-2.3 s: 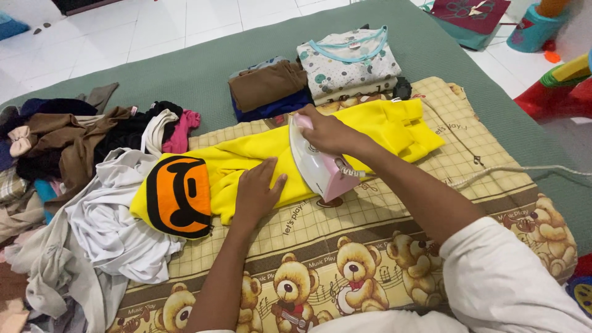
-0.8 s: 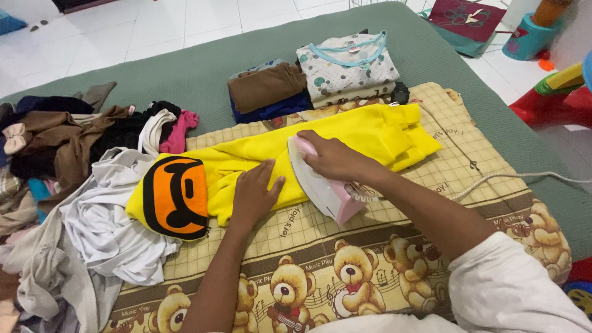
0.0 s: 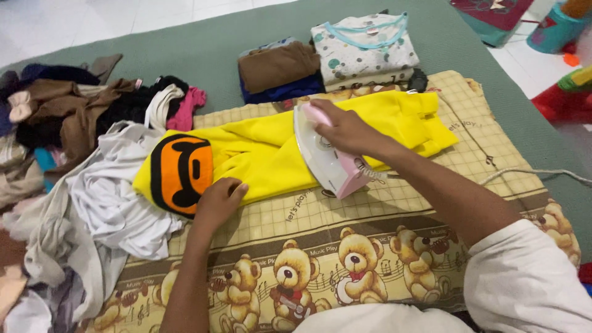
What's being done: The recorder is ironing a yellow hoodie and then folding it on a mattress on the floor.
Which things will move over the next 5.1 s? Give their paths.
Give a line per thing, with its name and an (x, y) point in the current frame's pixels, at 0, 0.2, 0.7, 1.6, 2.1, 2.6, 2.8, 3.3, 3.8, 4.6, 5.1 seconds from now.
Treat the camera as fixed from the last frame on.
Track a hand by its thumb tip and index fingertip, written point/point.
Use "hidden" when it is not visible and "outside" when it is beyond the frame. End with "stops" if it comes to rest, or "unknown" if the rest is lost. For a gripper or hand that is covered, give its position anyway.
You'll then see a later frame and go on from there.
pink and white iron: (327, 152) (321, 156) (278, 176) (271, 185) (275, 198) (309, 183) (305, 159) (334, 164) (344, 160) (381, 166) (376, 139)
yellow hoodie with orange monkey face: (287, 155) (282, 153) (293, 144) (295, 143) (295, 147) (294, 152) (291, 152) (291, 155) (300, 152) stops
left hand: (245, 186)/(240, 186) (247, 183)/(240, 183) (241, 199)/(232, 187) (244, 191)/(234, 187) (244, 196)/(235, 191) (246, 197)/(236, 190) (245, 196)/(235, 190) (245, 196)/(235, 189) (308, 150)/(299, 131) stops
right hand: (316, 127)/(311, 99) (309, 135)/(303, 106) (253, 154)/(250, 129) (247, 161)/(243, 137) (250, 178)/(244, 152) (283, 162)/(276, 133) (284, 135)/(280, 104) (318, 142)/(318, 112) (332, 133)/(332, 107) (370, 140)/(370, 113) (366, 112)/(365, 87)

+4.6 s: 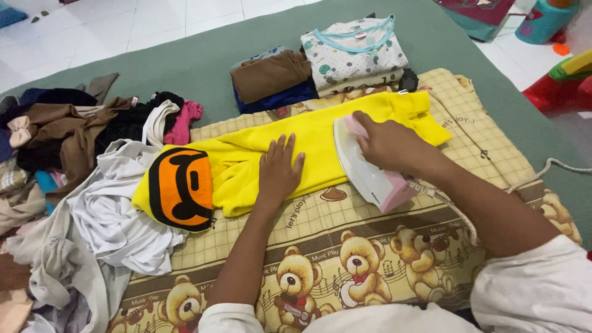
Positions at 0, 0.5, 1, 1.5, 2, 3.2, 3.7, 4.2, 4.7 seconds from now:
pink and white iron: (371, 165) (364, 138) (365, 139) (378, 159) (369, 136) (394, 131) (399, 135) (406, 145) (393, 127)
right hand: (358, 139)/(356, 112) (352, 112)/(349, 87) (352, 112)/(350, 88) (365, 137)/(359, 108) (355, 111)/(350, 84) (383, 103)/(377, 77) (390, 111)/(385, 84) (393, 121)/(387, 92) (382, 102)/(378, 77)

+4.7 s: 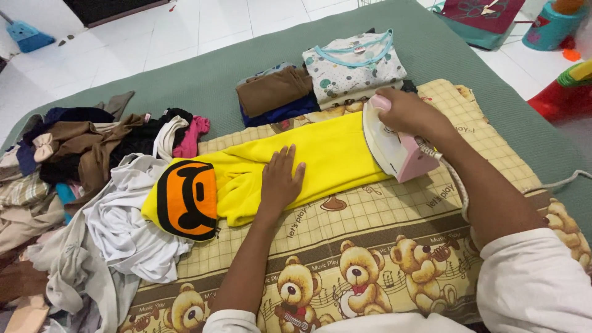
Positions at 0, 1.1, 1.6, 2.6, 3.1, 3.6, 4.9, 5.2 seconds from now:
pink and white iron: (396, 141) (412, 157) (400, 143) (397, 143) (409, 161) (400, 147) (402, 148) (391, 135)
right hand: (384, 116)/(381, 92) (406, 137)/(397, 106) (392, 125)/(386, 95) (386, 124)/(382, 94) (399, 143)/(396, 110) (390, 132)/(386, 100) (394, 132)/(387, 101) (377, 116)/(376, 87)

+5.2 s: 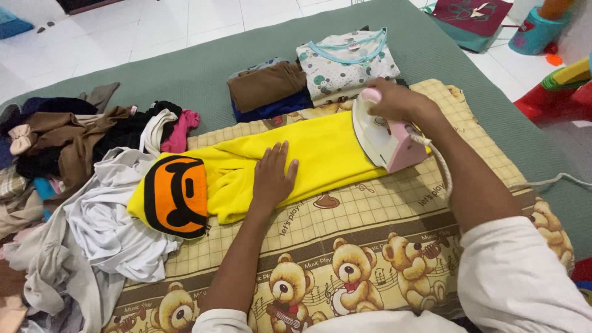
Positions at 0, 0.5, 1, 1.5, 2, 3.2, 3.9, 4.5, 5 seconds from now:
pink and white iron: (385, 134) (397, 149) (429, 150) (480, 160) (352, 160) (343, 146) (347, 159) (358, 173) (357, 173)
left hand: (296, 164)/(285, 143) (296, 165)/(286, 144) (297, 163)/(286, 143) (299, 164)/(289, 144) (298, 165)/(287, 144) (299, 164)/(287, 143) (299, 164)/(287, 144) (295, 165)/(283, 144) (210, 197)/(188, 168)
right hand: (371, 115)/(371, 86) (386, 130)/(383, 101) (425, 131)/(418, 102) (470, 147)/(476, 110) (337, 134)/(334, 106) (329, 121)/(328, 98) (331, 136)/(329, 112) (342, 155)/(335, 125) (341, 153)/(335, 125)

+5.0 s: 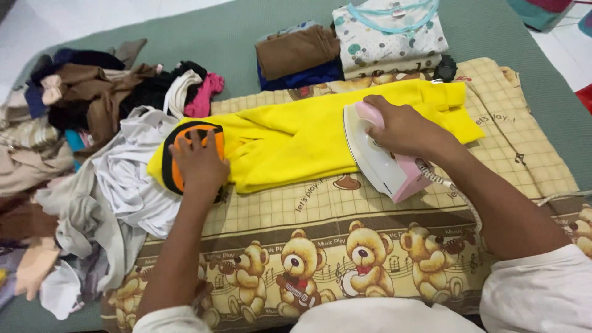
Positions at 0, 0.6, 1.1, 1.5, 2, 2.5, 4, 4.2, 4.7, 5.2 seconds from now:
pink and white iron: (383, 153) (381, 141) (393, 158) (376, 135) (430, 177) (567, 156) outside (478, 112) (475, 142) (590, 153)
left hand: (228, 160)/(210, 128) (219, 107)/(207, 99) (224, 139)/(212, 126) (176, 154)/(156, 146) (184, 158)/(163, 148) (204, 155)/(167, 135) (342, 150)/(337, 122) (343, 150)/(330, 117) stops
right hand: (368, 130)/(367, 98) (366, 113)/(365, 85) (381, 135)/(378, 102) (361, 108)/(361, 81) (417, 153)/(415, 120) (574, 116)/outside outside (471, 104)/(480, 63) (469, 137)/(462, 100) outside

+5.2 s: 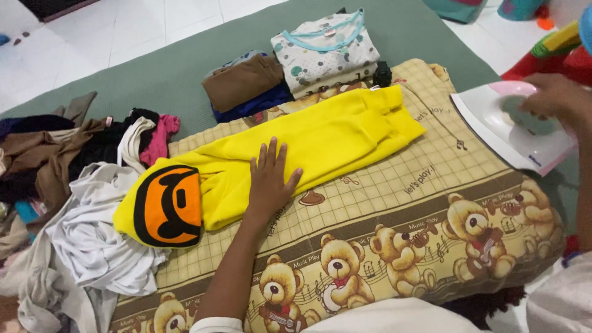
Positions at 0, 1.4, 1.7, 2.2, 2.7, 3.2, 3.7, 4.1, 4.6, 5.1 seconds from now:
yellow hoodie with orange monkey face: (276, 165) (276, 162) (253, 176) (225, 181) (219, 185) (213, 187) (218, 181) (220, 180) (275, 172) (266, 172)
left hand: (300, 173)/(284, 146) (312, 91)/(313, 92) (265, 104)/(277, 100) (210, 168)/(220, 154) (202, 169)/(185, 145) (255, 148)/(246, 130) (247, 150)/(235, 136) (248, 149)/(235, 134) (306, 143)/(289, 125) (306, 144)/(296, 119)
right hand: (519, 109)/(520, 88) (405, 79)/(345, 89) (307, 127)/(288, 104) (243, 168)/(232, 142) (244, 186)/(235, 154) (243, 182)/(232, 143) (258, 148)/(276, 116) (272, 170)/(288, 125) (343, 154)/(349, 119) (299, 152)/(296, 127)

